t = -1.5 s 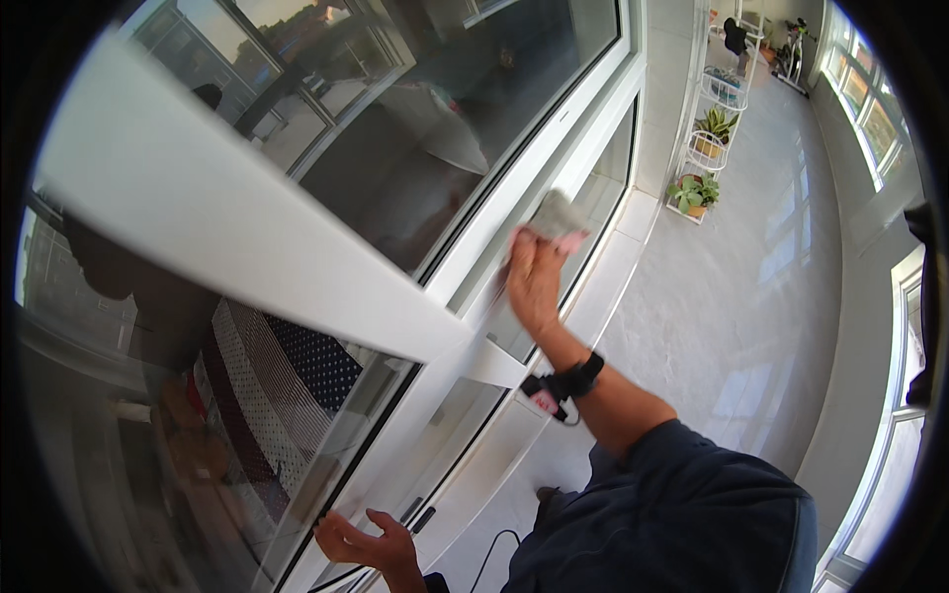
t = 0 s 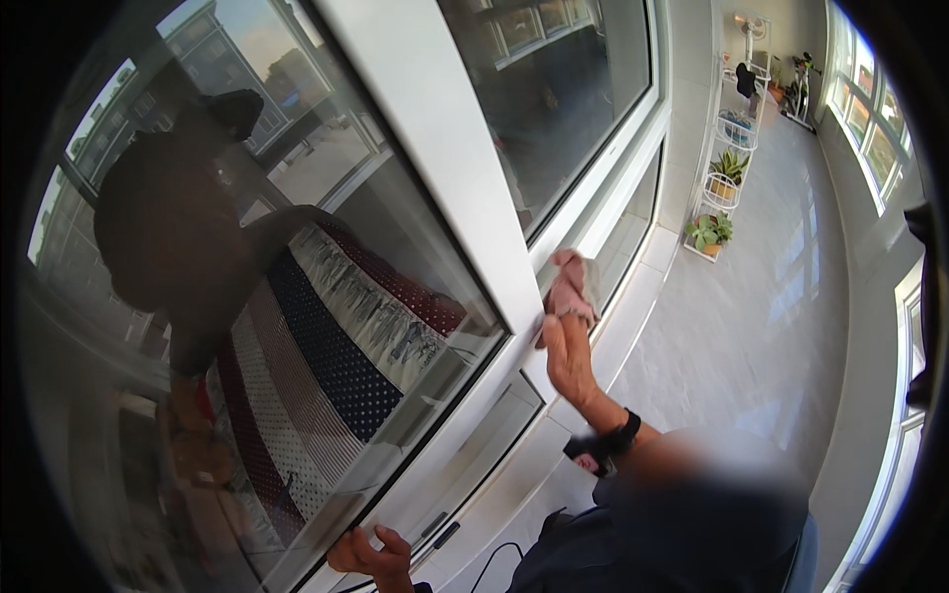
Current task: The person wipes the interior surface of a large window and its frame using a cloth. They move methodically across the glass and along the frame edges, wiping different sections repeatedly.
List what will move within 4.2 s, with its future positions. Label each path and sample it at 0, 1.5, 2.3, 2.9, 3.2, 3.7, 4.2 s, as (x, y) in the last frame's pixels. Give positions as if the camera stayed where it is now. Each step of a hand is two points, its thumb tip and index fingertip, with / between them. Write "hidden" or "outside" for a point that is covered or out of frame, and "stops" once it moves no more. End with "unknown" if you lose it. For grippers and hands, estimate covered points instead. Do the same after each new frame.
pink and grey cloth: (569, 286) hidden (570, 248) (647, 120) (667, 91) (661, 101) (593, 202)

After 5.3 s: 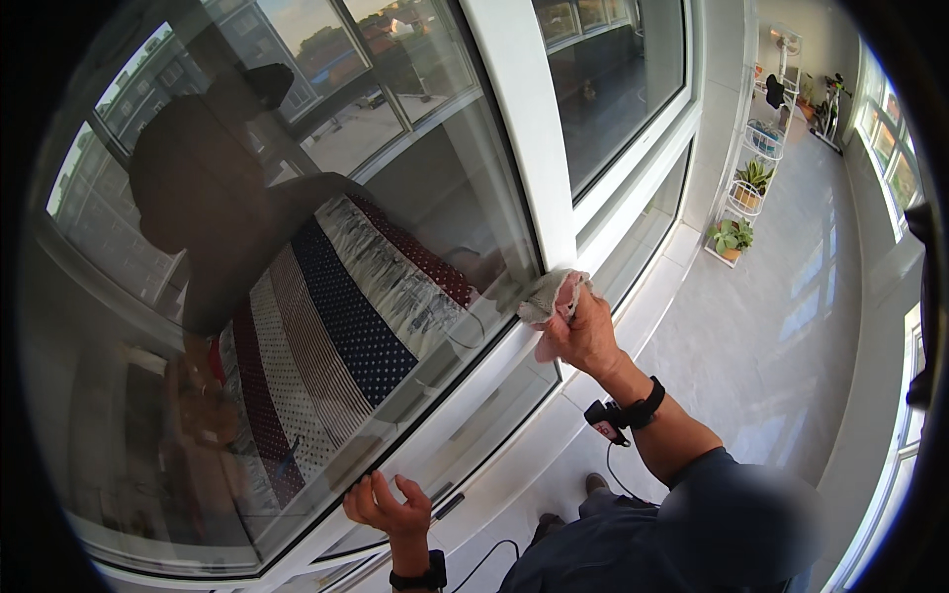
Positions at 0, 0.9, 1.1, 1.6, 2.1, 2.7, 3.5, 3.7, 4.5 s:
pink and grey cloth: (555, 299) outside hidden outside outside (576, 268) (433, 432) (434, 442) (616, 254)
left hand: (395, 480)/(374, 473) (404, 472)/(380, 465) (406, 471)/(381, 464) (405, 474)/(386, 466) (397, 484)/(374, 477) (397, 483)/(379, 473) (257, 574)/(248, 573) (252, 574)/(249, 577) (232, 583)/(227, 578)
right hand: (540, 314)/(549, 290) outside unknown

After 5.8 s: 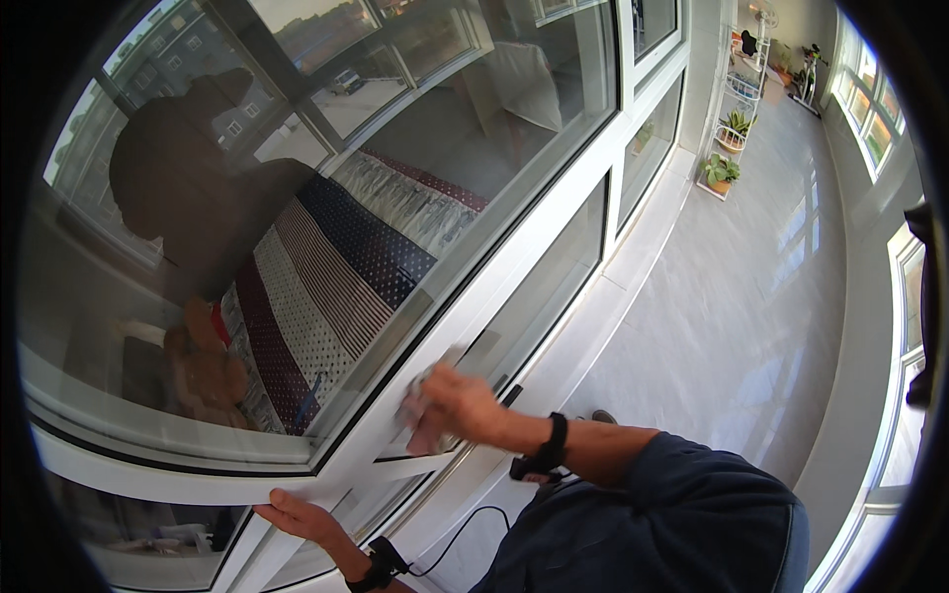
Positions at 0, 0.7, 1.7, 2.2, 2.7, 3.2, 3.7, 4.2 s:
pink and grey cloth: (424, 397) (630, 125) (339, 467) (334, 488) (375, 457) (578, 218) (596, 173) (473, 264)
left hand: (269, 493)/(251, 486) (264, 532)/(254, 522) (291, 479)/(274, 470) (283, 484)/(267, 472) (278, 496)/(261, 483) (269, 515)/(250, 503) (279, 502)/(260, 489) (290, 488)/(269, 474)
right hand: (430, 403)/(432, 393) (631, 115)/(629, 123) (336, 496)/(327, 490) (342, 519)/(324, 511) (383, 474)/(368, 467) (572, 223)/(579, 206) (608, 144)/(604, 148) (449, 297)/(450, 260)

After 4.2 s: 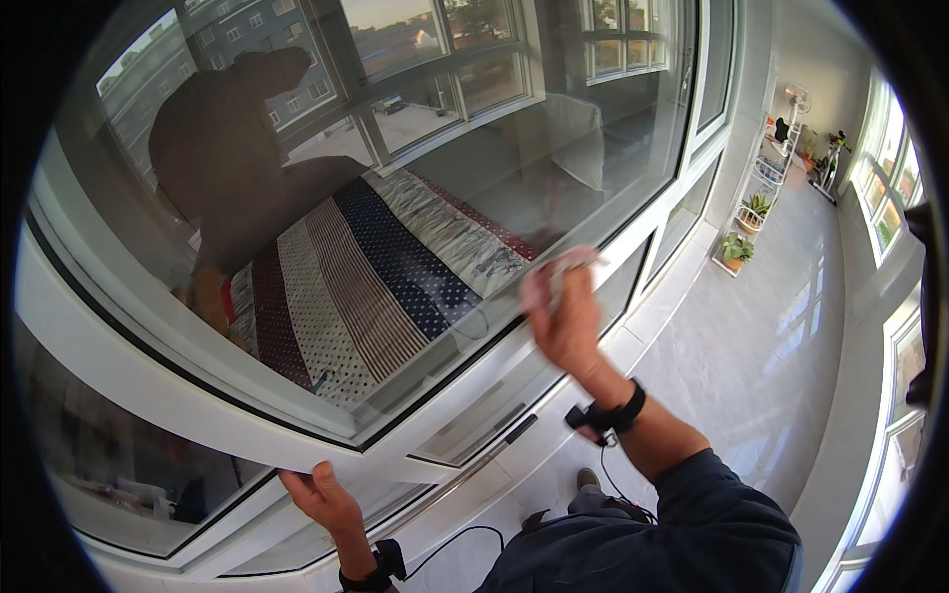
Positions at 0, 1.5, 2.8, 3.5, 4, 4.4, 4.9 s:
pink and grey cloth: (560, 276) (676, 182) outside hidden hidden hidden hidden
left hand: (317, 464)/(292, 446) (295, 491)/(275, 496) (309, 500)/(292, 497) (321, 482)/(308, 488) (337, 460)/(326, 452) (345, 450)/(319, 446) (327, 466)/(308, 455)
right hand: (531, 302)/(543, 268) (678, 185)/(682, 172) unknown

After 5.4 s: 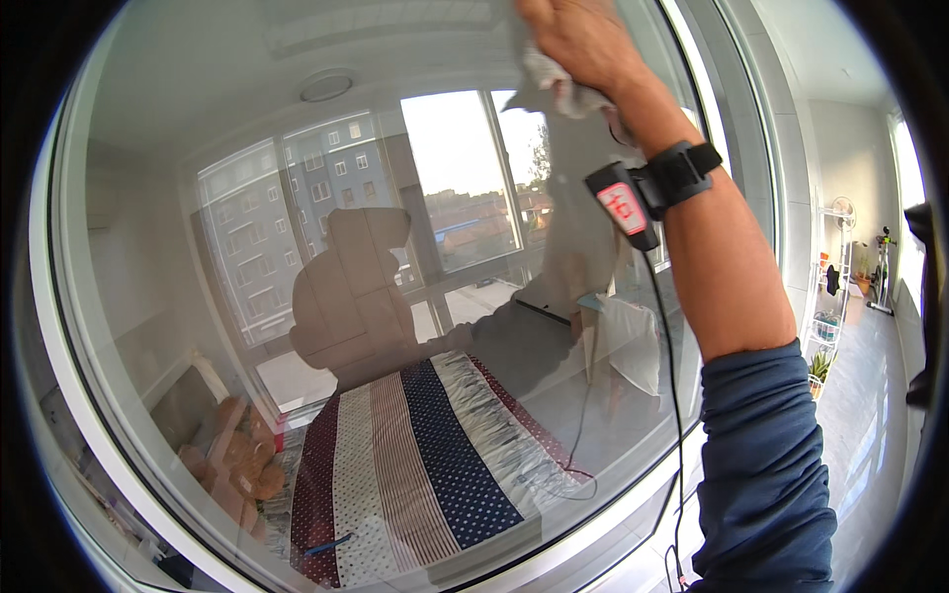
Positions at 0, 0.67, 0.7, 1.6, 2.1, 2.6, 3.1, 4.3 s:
pink and grey cloth: (560, 82) (691, 112) (689, 115) (148, 385) (308, 187) (689, 116) (675, 166) (270, 374)
right hand: outside (668, 89)/(678, 83) (666, 92)/(677, 87) (105, 442)/(87, 345) (216, 178)/(230, 111) (669, 94)/(680, 92) (653, 137)/(670, 130) (213, 395)/(201, 315)

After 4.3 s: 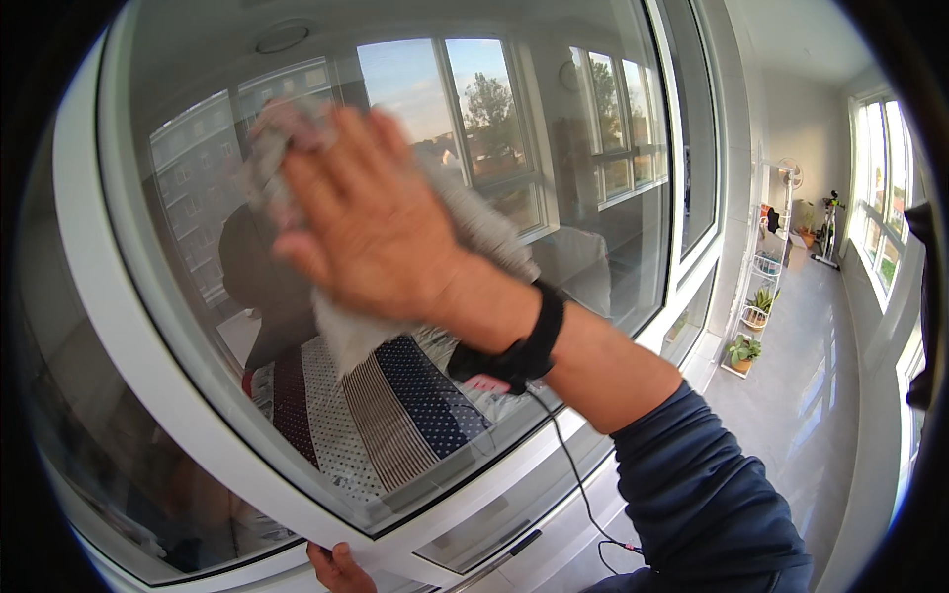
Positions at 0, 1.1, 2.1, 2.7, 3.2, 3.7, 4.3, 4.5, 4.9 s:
pink and grey cloth: (363, 215) (651, 144) (296, 432) (535, 196) (669, 176) (649, 204) (360, 432) (336, 481) (426, 458)
left hand: (341, 545)/(326, 536) (330, 558)/(315, 553) (344, 540)/(324, 524) (326, 552)/(309, 551) (316, 564)/(297, 566) (327, 557)/(309, 555) (349, 543)/(328, 528) (346, 542)/(326, 527) (330, 546)/(311, 533)
right hand: (286, 251)/(294, 164) (642, 131)/(650, 129) (251, 491)/(245, 427) (500, 206)/(511, 158) (659, 176)/(669, 152) (639, 196)/(650, 186) (314, 484)/(323, 421) (308, 518)/(307, 490) (398, 481)/(380, 468)

